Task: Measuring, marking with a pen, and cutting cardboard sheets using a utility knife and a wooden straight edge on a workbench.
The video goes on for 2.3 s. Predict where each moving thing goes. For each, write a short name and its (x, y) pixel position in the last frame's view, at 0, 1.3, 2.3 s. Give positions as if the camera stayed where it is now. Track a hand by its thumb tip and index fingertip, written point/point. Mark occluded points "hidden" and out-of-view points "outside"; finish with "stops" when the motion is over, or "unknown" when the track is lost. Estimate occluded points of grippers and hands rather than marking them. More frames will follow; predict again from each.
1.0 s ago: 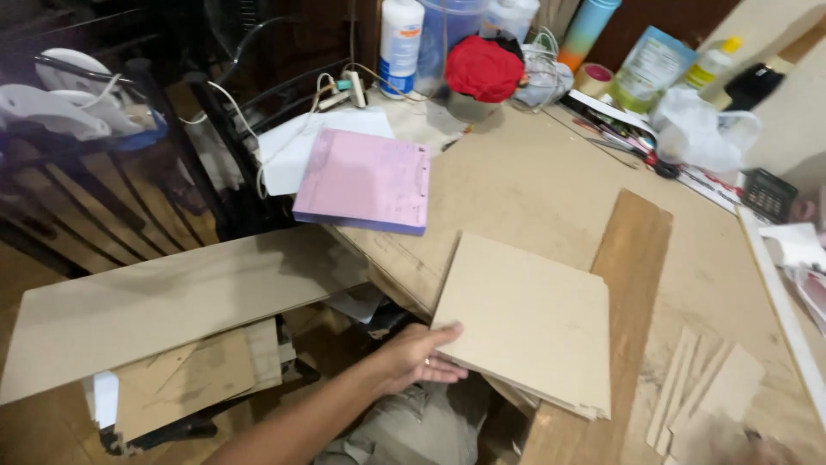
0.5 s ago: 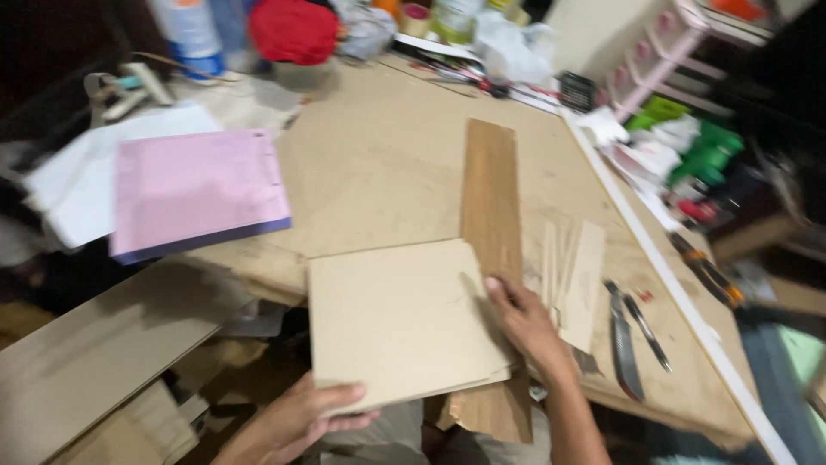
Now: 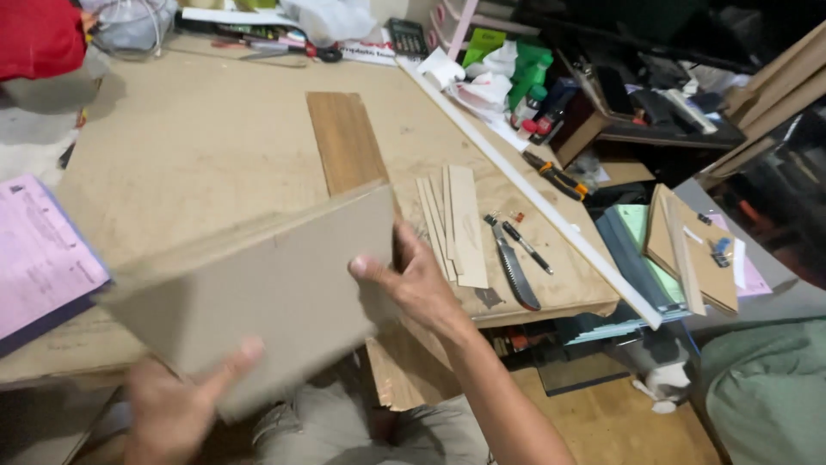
stack of beige cardboard sheets: (265, 297) (241, 309) (248, 324)
black pen: (527, 247) (527, 247) (272, 283)
left hand: (252, 347)/(224, 338) (183, 331)/(185, 329) (232, 370)/(228, 346)
right hand: (352, 266)/(364, 225) (509, 258)/(517, 234) (243, 308)/(246, 316)

